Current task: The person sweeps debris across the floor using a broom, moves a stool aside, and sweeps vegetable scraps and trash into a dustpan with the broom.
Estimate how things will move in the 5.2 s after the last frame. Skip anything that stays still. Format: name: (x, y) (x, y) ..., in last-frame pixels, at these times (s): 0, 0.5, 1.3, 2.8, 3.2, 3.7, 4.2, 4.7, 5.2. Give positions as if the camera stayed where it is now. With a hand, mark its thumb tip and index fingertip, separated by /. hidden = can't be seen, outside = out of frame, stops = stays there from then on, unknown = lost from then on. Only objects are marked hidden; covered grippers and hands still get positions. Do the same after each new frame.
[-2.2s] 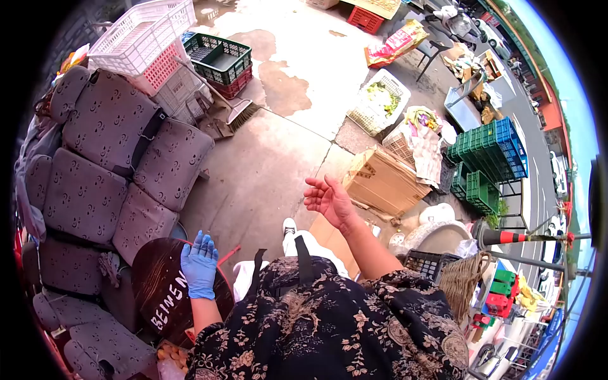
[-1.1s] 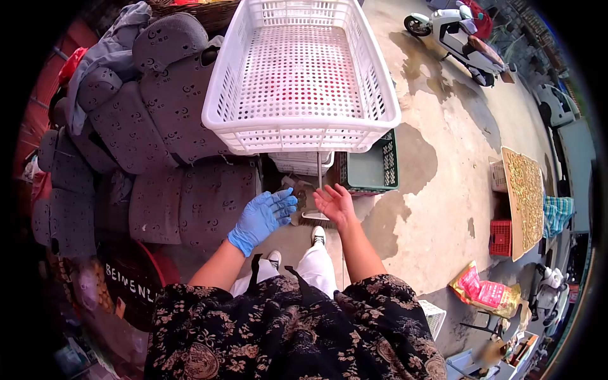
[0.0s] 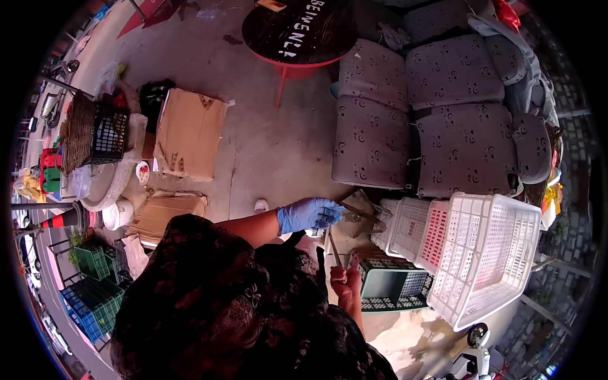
broom with metal handle: (333, 247) (220, 168) (212, 71) outside outside outside outside outside outside
left hand: (330, 202)/(340, 210) (168, 173)/(181, 168) (158, 92)/(171, 86) outside outside outside outside outside outside
right hand: (348, 268)/(345, 269) (257, 199)/(256, 205) (236, 86)/(242, 84) outside outside outside outside outside outside

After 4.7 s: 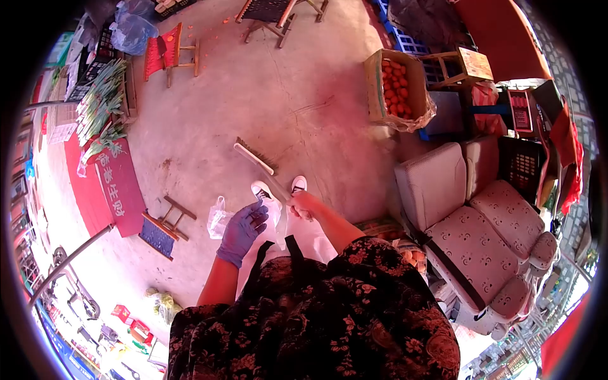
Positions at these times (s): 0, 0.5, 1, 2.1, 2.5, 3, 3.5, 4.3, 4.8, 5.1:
broom with metal handle: (269, 177) (244, 59) (164, 83) outside outside outside outside outside outside outside
orange carrot scraps: hidden (214, 28) (214, 28) (214, 28) (214, 28) (214, 28) (214, 28) (200, 15) stops
left hand: (247, 210)/(259, 203) (172, 146)/(182, 140) (126, 117)/(134, 110) (135, 20)/(143, 16) (130, 19)/(137, 15) (133, 13)/(140, 10) outside outside (152, 2)/outside (151, 1)/outside
right hand: (289, 206)/(289, 206) (254, 94)/(255, 94) (189, 80)/(192, 82) outside outside outside outside outside outside outside

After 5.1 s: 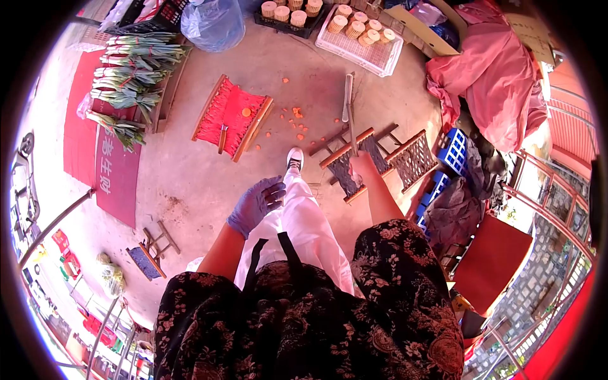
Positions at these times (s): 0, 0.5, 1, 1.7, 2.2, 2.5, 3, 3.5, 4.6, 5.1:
broom with metal handle: (351, 123) (289, 90) (315, 121) (312, 180) (295, 187) (263, 235) (282, 226) (233, 269) (221, 280) (259, 258)
orange carrot scraps: (296, 120) (296, 120) (286, 122) (254, 182) (259, 195) (200, 205) (171, 211) stops
left hand: (264, 181)/(279, 179) (256, 162)/(274, 159) (248, 170)/(265, 165) (244, 223)/(257, 221) (259, 242)/(271, 237) (244, 267)/(253, 260) (238, 286)/(247, 279) (202, 305)/(207, 300) (208, 301)/(213, 295) (278, 285)/(282, 282)
right hand: (351, 159)/(351, 160) (335, 126)/(331, 119) (361, 159)/(354, 144) (341, 231)/(340, 216) (311, 230)/(312, 215) (290, 264)/(287, 254) (302, 256)/(302, 255) (264, 295)/(264, 293) (235, 302)/(236, 300) (278, 287)/(275, 286)

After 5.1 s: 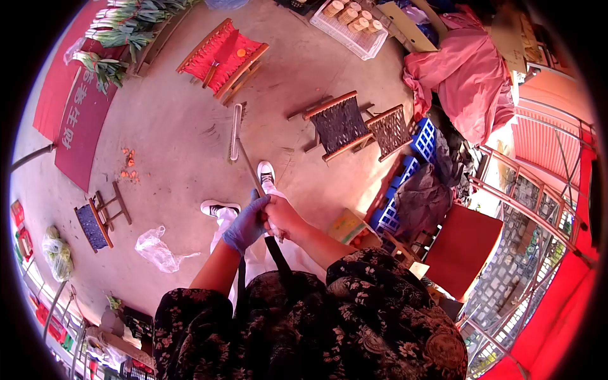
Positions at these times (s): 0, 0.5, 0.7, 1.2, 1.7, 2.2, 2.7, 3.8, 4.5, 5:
broom with metal handle: (246, 160) (348, 82) (332, 96) (247, 141) (146, 213) (125, 245) (101, 299) (80, 302) (77, 291) (79, 286)
blue woven folding stool: (97, 222) (97, 222) (97, 222) (97, 222) (97, 222) (97, 222) (97, 222) (102, 219) (112, 215) (115, 218)
left hand: (267, 197)/(271, 198) (344, 116)/(344, 112) (332, 129)/(332, 126) (257, 189)/(253, 183) (161, 239)/(166, 234) (145, 262)/(149, 252) (113, 303)/(116, 303) (83, 308)/(85, 307) stops
right hand: (264, 207)/(260, 206) (336, 120)/(337, 122) (320, 134)/(322, 132) (246, 199)/(249, 192) (160, 245)/(163, 247) (144, 268)/(148, 275) (109, 306)/(119, 307) (78, 232)/(80, 220) (82, 229)/(84, 219) (81, 226)/(83, 217)

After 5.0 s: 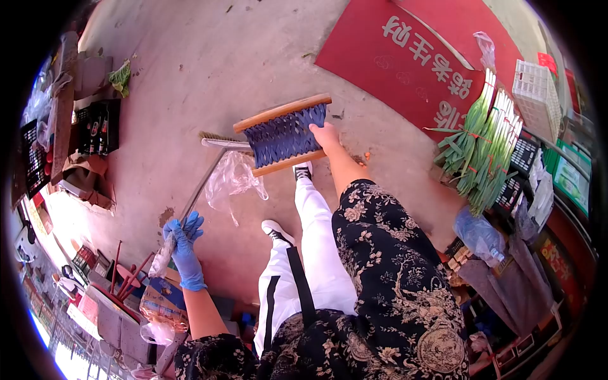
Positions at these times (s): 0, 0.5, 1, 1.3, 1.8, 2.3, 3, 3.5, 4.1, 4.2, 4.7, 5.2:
broom with metal handle: (208, 174) (234, 258) (341, 346) (391, 325) (406, 321) (400, 297) (361, 258) (282, 277) (257, 287) (244, 284) (248, 296) (254, 346)
blue woven folding stool: (285, 136) (316, 179) (369, 242) (371, 256) (359, 263) (359, 263) (359, 263) (359, 263) (359, 263) (359, 263) hidden hidden
clear plastic bag: (233, 180) (233, 180) (233, 180) (233, 180) (233, 180) (233, 180) (233, 180) (233, 180) (233, 180) (233, 180) (187, 277) (210, 340)
orange carrot scraps: (363, 158) (363, 158) (363, 158) (363, 158) (363, 158) (363, 158) (363, 158) (235, 176) (205, 243) (205, 243) (204, 258) (220, 320)
left hand: (175, 226)/(181, 222) (216, 274)/(216, 268) (316, 363)/(314, 358) (370, 343)/(367, 341) (390, 338)/(389, 336) (374, 338)/(373, 324) (313, 319)/(318, 310) (272, 312)/(278, 304) (254, 307)/(256, 289) (246, 308)/(248, 289) (268, 320)/(262, 303) (271, 358)/(273, 347)
right hand: (310, 126)/(321, 128) (356, 234)/(356, 232) (389, 284)/(388, 282) (377, 296)/(376, 293) (382, 304)/(368, 303) (376, 307)/(373, 307) (336, 275)/(333, 272) (297, 308)/(296, 306) (251, 299)/(248, 300) (245, 299)/(243, 300) (263, 308)/(263, 311) (277, 353)/(279, 353)

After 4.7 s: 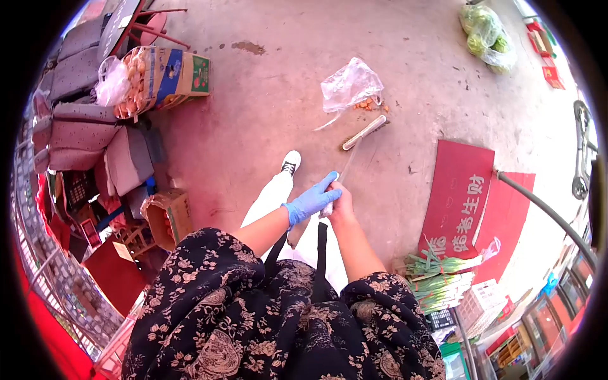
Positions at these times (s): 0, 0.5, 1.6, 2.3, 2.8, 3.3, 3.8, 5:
broom with metal handle: (351, 158) (256, 196) (190, 232) (151, 201) (144, 167) (191, 129) (169, 147) (167, 62)
clear plastic bag: (351, 86) (265, 127) (354, 86) stops
orange carrot scraps: (370, 104) (301, 135) (369, 103) stops
left hand: (338, 190)/(336, 176) (250, 228)/(257, 221) (211, 228)/(215, 230) (171, 213)/(176, 214) (164, 165)/(168, 169) (207, 152)/(214, 159) (186, 163)/(188, 166) (162, 83)/(170, 82)
right hand: (330, 180)/(326, 181) (250, 231)/(247, 233) (208, 238)/(209, 242) (164, 226)/(164, 229) (150, 173)/(150, 177) (194, 162)/(192, 167) (175, 169)/(176, 172) (177, 80)/(176, 82)

